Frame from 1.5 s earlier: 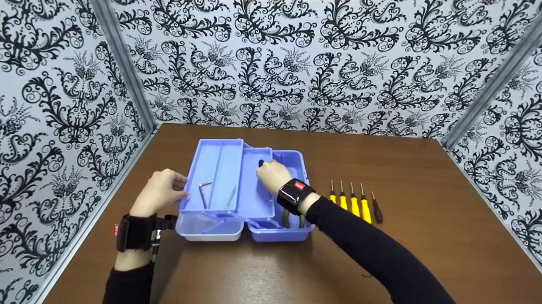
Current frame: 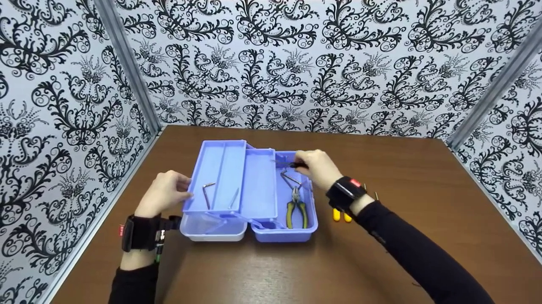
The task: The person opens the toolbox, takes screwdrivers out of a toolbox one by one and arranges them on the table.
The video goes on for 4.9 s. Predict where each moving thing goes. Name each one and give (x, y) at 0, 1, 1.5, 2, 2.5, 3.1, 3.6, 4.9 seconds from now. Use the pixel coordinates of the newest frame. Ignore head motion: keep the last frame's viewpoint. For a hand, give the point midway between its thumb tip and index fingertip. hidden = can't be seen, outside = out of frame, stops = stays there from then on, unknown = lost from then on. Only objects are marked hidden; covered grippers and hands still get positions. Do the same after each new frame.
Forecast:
long black-handled screwdriver: (292, 165) (365, 179) (390, 199) (392, 208) stops
right hand: (296, 170) (366, 186) (391, 205) (393, 210) (392, 204) (338, 184) (313, 197) (312, 197)

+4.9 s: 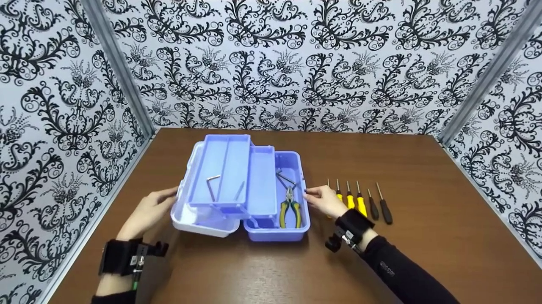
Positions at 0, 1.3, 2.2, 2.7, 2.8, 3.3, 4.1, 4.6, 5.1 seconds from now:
blue toolbox with white lid and pink handle: (254, 193) (265, 189) (274, 188) stops
left hand: (181, 193) (242, 181) (296, 205) (304, 214) (304, 214) (278, 193) stops
right hand: (305, 196) (305, 194) (311, 194) (313, 191) (313, 190) (313, 176) (307, 185) stops

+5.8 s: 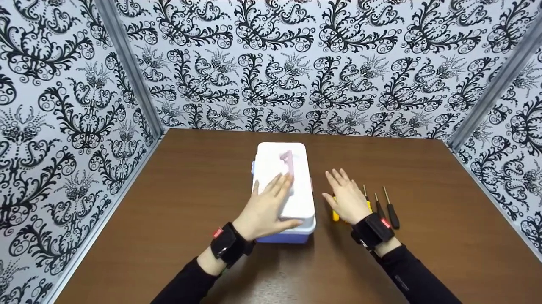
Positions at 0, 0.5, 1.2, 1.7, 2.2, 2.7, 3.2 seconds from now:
blue toolbox with white lid and pink handle: (283, 193) (282, 193) (258, 192) (243, 179) (236, 166) (231, 155) (229, 150)
left hand: (299, 201) (305, 206) (275, 208) (229, 189) (213, 171) (207, 155) (205, 148)
right hand: (326, 185) (329, 188) (331, 190) (335, 185) (338, 186) (339, 185) (342, 184)

